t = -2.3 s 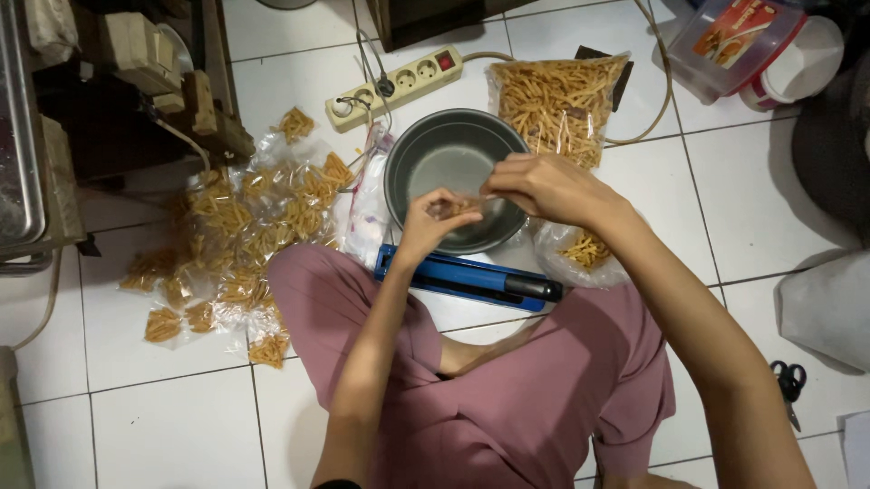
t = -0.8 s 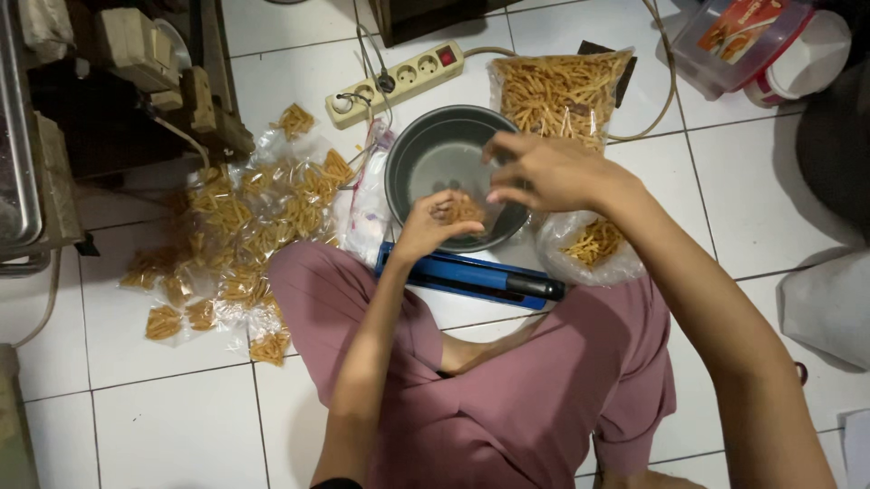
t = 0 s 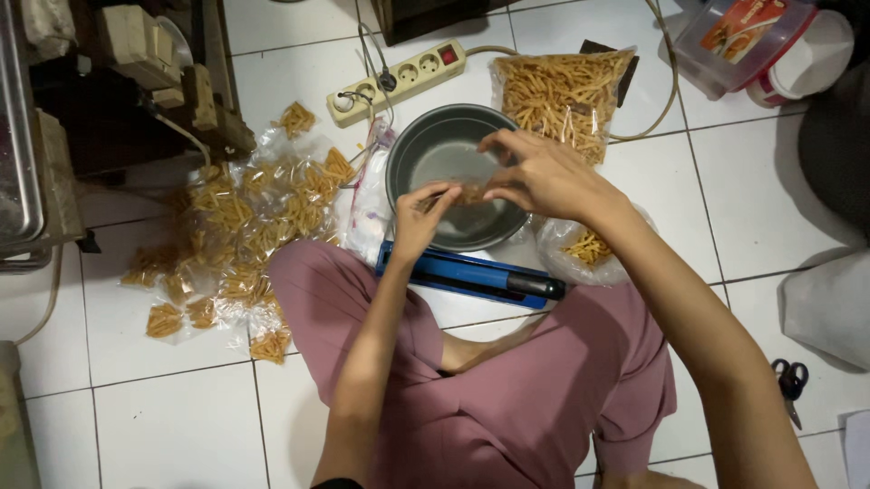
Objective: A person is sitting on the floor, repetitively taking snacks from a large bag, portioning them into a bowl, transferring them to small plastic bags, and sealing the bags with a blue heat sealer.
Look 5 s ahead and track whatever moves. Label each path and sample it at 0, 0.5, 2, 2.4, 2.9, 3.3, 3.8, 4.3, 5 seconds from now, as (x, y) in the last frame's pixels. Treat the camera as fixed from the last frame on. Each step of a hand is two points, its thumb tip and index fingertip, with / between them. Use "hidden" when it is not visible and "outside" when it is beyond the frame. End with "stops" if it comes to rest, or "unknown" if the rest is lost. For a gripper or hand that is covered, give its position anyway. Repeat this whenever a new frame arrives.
small clear bag filled with snack sticks: (469, 197) (468, 203) (482, 220) (469, 249) (485, 363) (491, 322) (489, 303) (493, 301) (494, 299)
left hand: (461, 189)/(459, 183) (466, 190)/(468, 182) (482, 203)/(481, 191) (495, 259)/(486, 239) (492, 354)/(484, 340) (500, 322)/(496, 315) (501, 302)/(494, 296) (504, 293)/(496, 292) (507, 290)/(498, 291)
right hand: (489, 202)/(494, 194) (485, 220)/(481, 210) (485, 208)/(492, 202) (482, 244)/(486, 234) (487, 349)/(492, 346) (503, 320)/(501, 305) (583, 227)/(566, 243) (516, 260)/(508, 255) (518, 268)/(510, 252)

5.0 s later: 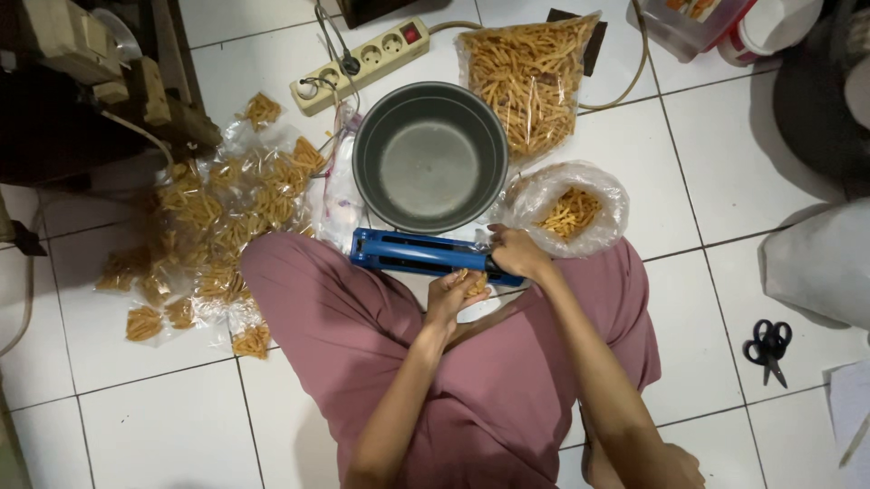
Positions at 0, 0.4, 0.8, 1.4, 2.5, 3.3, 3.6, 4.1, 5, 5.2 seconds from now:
left hand: (485, 271)/(477, 273) (485, 271)/(477, 276) (485, 272)/(476, 277) (484, 272)/(459, 280) (479, 275)/(457, 273) (477, 274)/(453, 280) (468, 283)/(451, 282) (408, 262)/(389, 262) (369, 233)/(359, 227) (421, 284)/(413, 280)

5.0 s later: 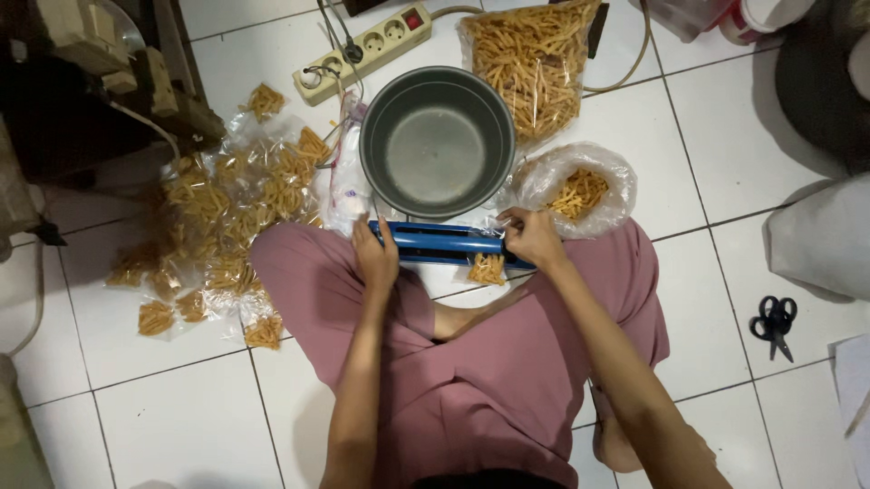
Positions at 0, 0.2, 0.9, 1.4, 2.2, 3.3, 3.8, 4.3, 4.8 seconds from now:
left hand: (381, 219)/(370, 213) (434, 268)/(426, 265) (492, 260)/(483, 260) (498, 263)/(484, 258) (498, 259)/(485, 258) (494, 268)/(482, 260) (496, 268)/(482, 260) (493, 270)/(480, 264) (507, 273)/(496, 266)

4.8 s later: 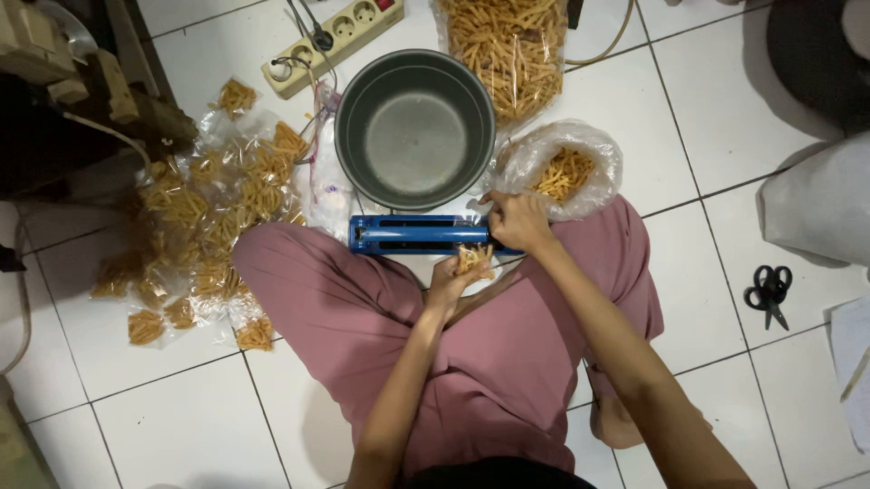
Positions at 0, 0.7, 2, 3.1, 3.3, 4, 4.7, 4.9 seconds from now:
small clear bag filled with snack sticks: (474, 259) (471, 257) (434, 283) (397, 166) (383, 169) (388, 167) (397, 169) (395, 163)
left hand: (497, 263)/(486, 256) (496, 265)/(481, 256) (454, 285)/(440, 286) (412, 174)/(403, 158) (401, 169)/(390, 157) (403, 165)/(395, 155) (411, 171)/(399, 160) (412, 163)/(400, 152)
right hand: (496, 215)/(486, 204) (495, 215)/(486, 205) (475, 204)/(475, 198) (410, 99)/(411, 91) (428, 87)/(429, 74) (417, 82)/(423, 75) (428, 66)/(432, 64) (402, 146)/(395, 93)

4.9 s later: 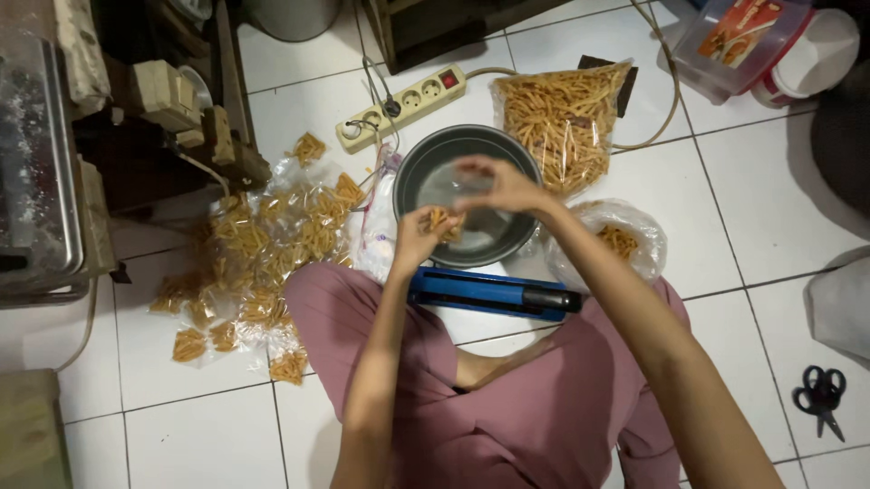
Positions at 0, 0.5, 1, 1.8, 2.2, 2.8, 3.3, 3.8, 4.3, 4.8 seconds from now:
small clear bag filled with snack sticks: (444, 220) (420, 208) (440, 210) (445, 227) (250, 258) hidden hidden hidden hidden hidden
left hand: (460, 222)/(450, 211) (434, 217)/(418, 201) (450, 223)/(434, 201) (436, 205)/(434, 201) (266, 248)/(258, 247) (446, 266)/(450, 264) (595, 255)/(596, 235) (569, 223)/(572, 223) (570, 225)/(574, 230) (573, 211)/(580, 202)
right hand: (455, 207)/(454, 161) (470, 168)/(484, 176) (448, 213)/(452, 200) (443, 221)/(444, 207) (512, 190)/(511, 158) (585, 247)/(588, 225) (581, 255)/(593, 240) (577, 247)/(586, 240) (579, 255)/(584, 255) (603, 253)/(609, 240)

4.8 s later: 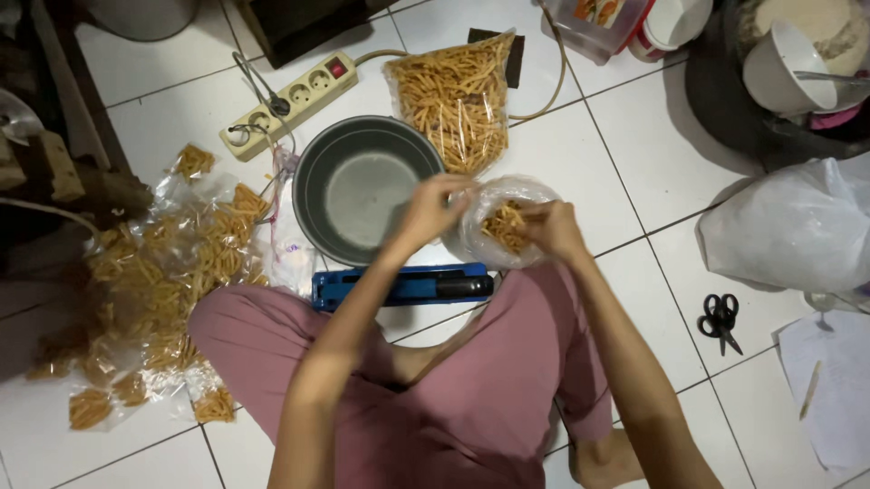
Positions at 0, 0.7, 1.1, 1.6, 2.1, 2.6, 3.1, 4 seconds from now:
handful of yellow snack sticks: (514, 215) (453, 206) (380, 225) stops
small empty clear plastic bag: hidden hidden hidden hidden (213, 256) (206, 236) (229, 239) (244, 241)
left hand: (472, 195)/(479, 185) (264, 264)/(239, 265) (292, 274)/(287, 266) (283, 258)/(279, 247) (227, 262)/(229, 257) (230, 255)/(231, 251) (240, 255)/(240, 251) (254, 254)/(250, 255)
right hand: (514, 231)/(517, 217) (448, 222)/(446, 205) (381, 222)/(364, 208) (406, 211)/(402, 199) (516, 241)/(518, 239) (509, 229)/(508, 224) (456, 215)/(459, 204) (459, 275)/(441, 273)

